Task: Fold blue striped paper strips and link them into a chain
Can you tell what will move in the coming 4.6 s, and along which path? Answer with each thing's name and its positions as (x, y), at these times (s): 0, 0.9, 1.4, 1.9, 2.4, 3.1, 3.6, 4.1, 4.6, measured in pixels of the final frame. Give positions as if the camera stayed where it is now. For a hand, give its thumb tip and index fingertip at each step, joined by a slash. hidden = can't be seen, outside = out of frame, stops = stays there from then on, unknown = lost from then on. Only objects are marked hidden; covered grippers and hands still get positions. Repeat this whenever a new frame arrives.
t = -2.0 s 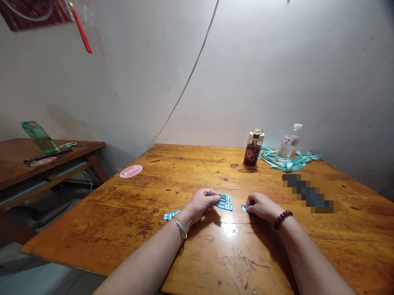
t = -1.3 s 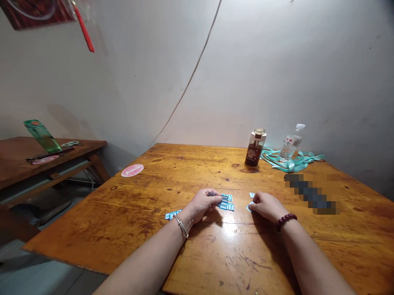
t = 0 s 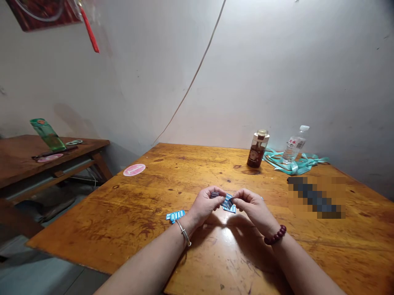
folded blue striped paper strip: (217, 195) (220, 201) (222, 203) (220, 200) (215, 194) (224, 198) (224, 198) (215, 196) (215, 195)
left hand: (226, 198)/(227, 196) (229, 203)/(227, 206) (229, 204)/(233, 194) (222, 190)/(226, 198) (226, 195)/(227, 198) (225, 196)/(229, 199) (226, 197)/(227, 202) (226, 198)/(223, 197) (226, 195)/(225, 198)

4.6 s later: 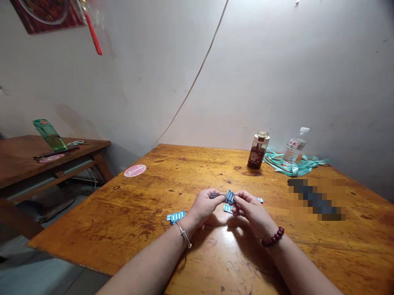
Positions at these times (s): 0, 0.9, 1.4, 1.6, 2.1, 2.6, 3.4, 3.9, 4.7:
blue striped paper strips: (230, 197) (237, 191) (244, 189) (237, 197) (232, 235) (233, 234) (233, 234) (233, 234) (238, 241)
left hand: (227, 197)/(225, 200) (225, 197)/(223, 195) (226, 197)/(228, 196) (223, 192)/(224, 195) (222, 193)/(223, 196) (229, 201)/(230, 206) (228, 201)/(229, 205) (228, 201)/(228, 206) (238, 239)/(238, 236)
right hand: (235, 196)/(234, 199) (242, 192)/(241, 194) (248, 190)/(248, 194) (242, 196)/(245, 202) (236, 228)/(236, 226) (241, 199)/(242, 203) (259, 199)/(257, 191) (261, 195)/(260, 195) (261, 202)/(264, 201)

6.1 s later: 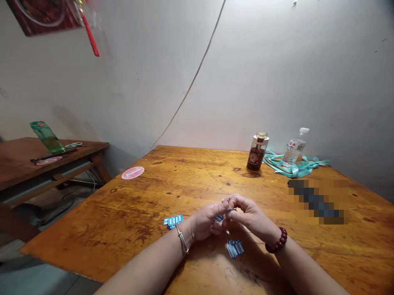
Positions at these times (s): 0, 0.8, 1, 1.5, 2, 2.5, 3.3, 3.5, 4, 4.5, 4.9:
blue striped paper strip: (236, 201) (229, 202) (230, 207) (243, 227) (240, 207) (240, 204) (241, 203) (237, 216) (237, 219) (237, 217) (238, 214)
folded blue striped paper strip: (219, 217) (219, 212) (219, 210) (219, 207) (221, 207) (215, 203) (211, 202) (208, 207) (219, 211) hidden hidden
left hand: (227, 203)/(232, 215) (226, 199)/(228, 208) (231, 205)/(231, 210) (220, 199)/(226, 201) (226, 208)/(227, 202) (219, 200)/(223, 202) (213, 191)/(220, 198) (217, 199)/(219, 203) (225, 215)/(224, 212) stops
right hand: (230, 214)/(234, 214) (231, 205)/(234, 209) (232, 210)/(237, 214) (251, 228)/(250, 230) (240, 209)/(244, 214) (239, 206)/(235, 201) (241, 204)/(238, 195) (240, 219)/(239, 220) (241, 219)/(237, 222) (239, 217)/(236, 220) (239, 214)/(235, 213)

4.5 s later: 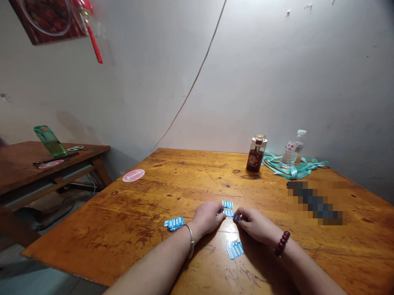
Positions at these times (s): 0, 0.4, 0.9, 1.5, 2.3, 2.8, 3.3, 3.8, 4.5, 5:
blue striped paper strip: (237, 218) (238, 216) (238, 216) (236, 218) (236, 217) (229, 226) stops
folded blue striped paper strip: hidden hidden hidden hidden (216, 207) (218, 216) (219, 218) (218, 215) (214, 208) (214, 207)
left hand: (225, 214)/(223, 214) (227, 215)/(225, 214) (227, 215)/(225, 215) (225, 214)/(226, 212) (224, 206)/(225, 211) (225, 222)/(223, 225) (223, 221)/(221, 225) (225, 217)/(221, 221) (222, 206)/(220, 211) (222, 206)/(221, 211)
right hand: (239, 218)/(236, 221) (239, 216)/(235, 215) (239, 216)/(234, 216) (239, 219)/(231, 217) (240, 217)/(240, 219) (232, 227)/(231, 225) (235, 220)/(231, 220) (238, 239)/(237, 234) (241, 248)/(236, 245) (242, 249)/(242, 251)

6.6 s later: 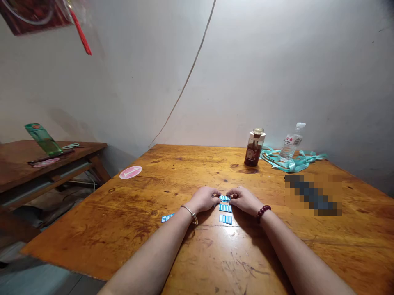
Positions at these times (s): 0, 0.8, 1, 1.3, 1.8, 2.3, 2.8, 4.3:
left hand: (221, 200)/(222, 199) (219, 200)/(218, 198) (219, 200)/(218, 199) (221, 200)/(219, 195) (221, 201)/(221, 197) (221, 201)/(220, 197) (220, 201)/(219, 198) (215, 195)/(218, 201)
right hand: (231, 201)/(228, 197) (231, 200)/(228, 198) (231, 200)/(227, 198) (230, 200)/(227, 198) (231, 197)/(229, 195) (231, 201)/(229, 199) (232, 201)/(230, 201) (228, 202)/(231, 205)

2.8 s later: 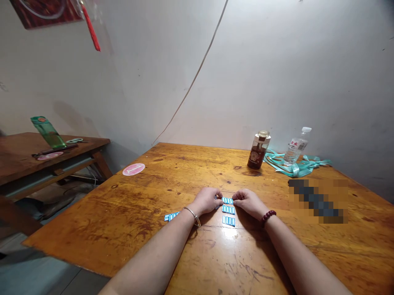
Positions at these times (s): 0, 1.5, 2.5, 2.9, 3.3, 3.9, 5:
blue striped paper strips: (228, 201) (228, 202) (216, 204) (222, 200) (233, 196) (228, 211) (227, 208)
folded blue striped paper strip: hidden hidden hidden (217, 196) (224, 203) (225, 214) (225, 211)
left hand: (223, 202)/(222, 199) (219, 196)/(222, 202) (212, 191)/(217, 190) (221, 199)/(219, 189) (223, 198)/(223, 197) (229, 203)/(231, 199) (227, 203)/(232, 205)
right hand: (235, 203)/(233, 202) (233, 204)/(235, 207) (220, 217)/(214, 221) (229, 201)/(226, 204) (239, 194)/(239, 195) (233, 207)/(230, 205) (231, 204)/(224, 199)

